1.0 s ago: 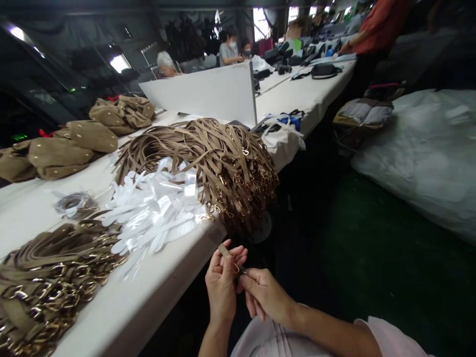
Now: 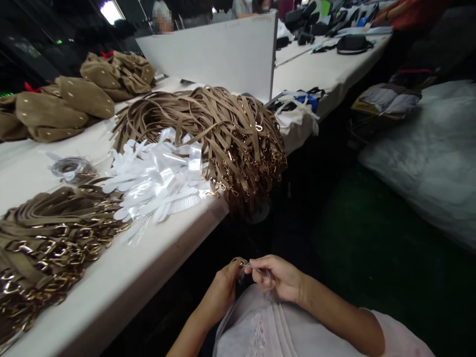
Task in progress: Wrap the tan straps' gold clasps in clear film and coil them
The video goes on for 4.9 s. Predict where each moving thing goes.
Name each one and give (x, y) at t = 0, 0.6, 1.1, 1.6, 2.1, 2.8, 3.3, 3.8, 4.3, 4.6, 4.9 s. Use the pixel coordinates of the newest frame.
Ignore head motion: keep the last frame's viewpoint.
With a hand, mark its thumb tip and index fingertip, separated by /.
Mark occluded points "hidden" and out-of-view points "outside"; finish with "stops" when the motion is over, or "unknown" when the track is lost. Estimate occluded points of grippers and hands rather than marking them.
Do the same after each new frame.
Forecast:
tan strap in clear film sleeve: (245, 270) (249, 286) (230, 293) (194, 227) (227, 246) (174, 223) (203, 245) (227, 271) (172, 247) (157, 252) (167, 252)
left hand: (239, 272)/(250, 274) (252, 291)/(256, 292) (217, 308)/(241, 323) (184, 225)/(188, 211) (230, 254)/(237, 259) (157, 226)/(172, 209) (205, 253)/(207, 243) unknown
right hand: (250, 262)/(248, 272) (251, 271)/(255, 277) (241, 277)/(236, 284) (223, 263)/(214, 267) (235, 248)/(233, 245) (213, 268)/(206, 259) (234, 270)/(237, 261) (221, 251)/(226, 268) unknown

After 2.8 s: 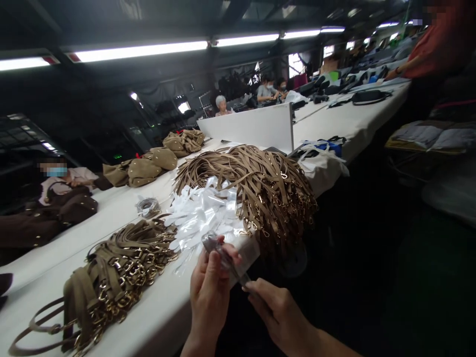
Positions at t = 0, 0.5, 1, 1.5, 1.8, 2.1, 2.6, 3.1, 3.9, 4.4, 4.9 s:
tan strap in clear film sleeve: (222, 253) (241, 279) (263, 308) (217, 275) (208, 276) (213, 279) (241, 282) (278, 314) (239, 272) (267, 295) (276, 316)
left hand: (215, 251)/(223, 240) (242, 289)/(243, 279) unknown
right hand: (250, 304)/(242, 296) (269, 303)/(272, 299) (257, 284)/(261, 308) unknown

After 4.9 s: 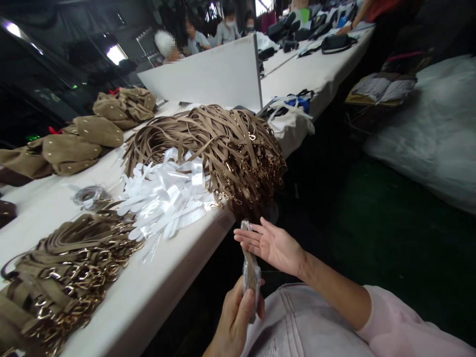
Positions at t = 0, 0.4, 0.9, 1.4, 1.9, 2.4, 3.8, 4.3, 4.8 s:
tan strap in clear film sleeve: (251, 276) (231, 284) (224, 255) (218, 271) (192, 292) (204, 280) (239, 292) (239, 299) (222, 304)
left hand: (250, 288)/(262, 287) (212, 274)/(237, 277) (214, 261)/(225, 245) (215, 287)/(234, 268) (175, 287)/(192, 282) (187, 281)/(202, 278) (238, 300)/(243, 295) (235, 284)/(247, 299) unknown
right hand: (259, 221)/(244, 224) (249, 266)/(230, 255) (244, 256)/(232, 239) (234, 265)/(241, 294) (200, 283)/(197, 280) (202, 286)/(209, 273) (243, 282)/(232, 270) (242, 283)/(231, 279) (227, 306)/(213, 296)

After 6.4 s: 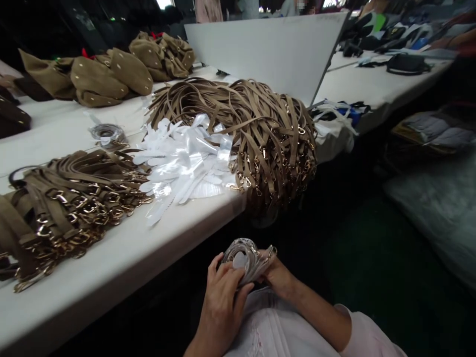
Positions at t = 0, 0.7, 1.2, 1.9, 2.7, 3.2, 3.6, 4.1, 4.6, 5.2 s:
tan strap in clear film sleeve: (247, 261) (252, 264) (251, 276) (239, 290) (208, 303) (215, 313) (221, 320) stops
white plastic tie strip: (239, 261) (239, 258) (241, 266) (243, 285) (211, 281) (213, 306) (221, 308) (220, 307) (225, 314) (223, 315)
left hand: (245, 282)/(248, 273) (247, 284)/(243, 270) (247, 283)/(250, 274) (239, 293)/(236, 287) (211, 304)/(212, 298) (219, 317)/(220, 305) (219, 314)/(223, 307) (211, 304)/(218, 305) (214, 309)/(221, 303) (212, 311)/(217, 305)
right hand: (246, 263)/(247, 269) (256, 270)/(251, 279) (255, 281)/(253, 299) (250, 286)/(246, 287) (212, 280)/(210, 286) (214, 305)/(210, 308) (217, 307)/(219, 314) (219, 305)/(221, 309) (219, 308)/(221, 309) (216, 305)/(217, 310)

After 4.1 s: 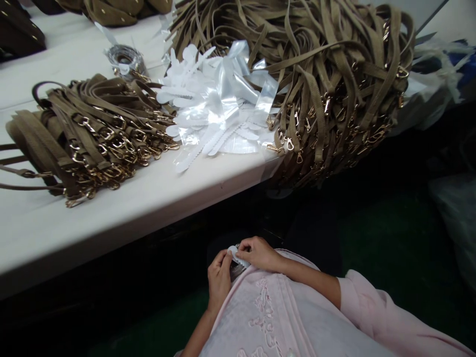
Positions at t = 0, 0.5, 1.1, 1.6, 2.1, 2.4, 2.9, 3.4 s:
tan strap in clear film sleeve: (237, 264) (238, 265) (236, 266) (233, 264) (234, 267) (236, 267) (232, 273) (231, 271)

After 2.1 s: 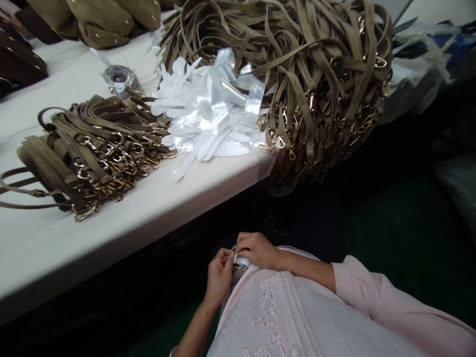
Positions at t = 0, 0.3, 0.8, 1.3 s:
right hand: (237, 254)/(236, 258) (241, 254)/(245, 262) (240, 258)/(237, 261) (237, 258)/(239, 266)

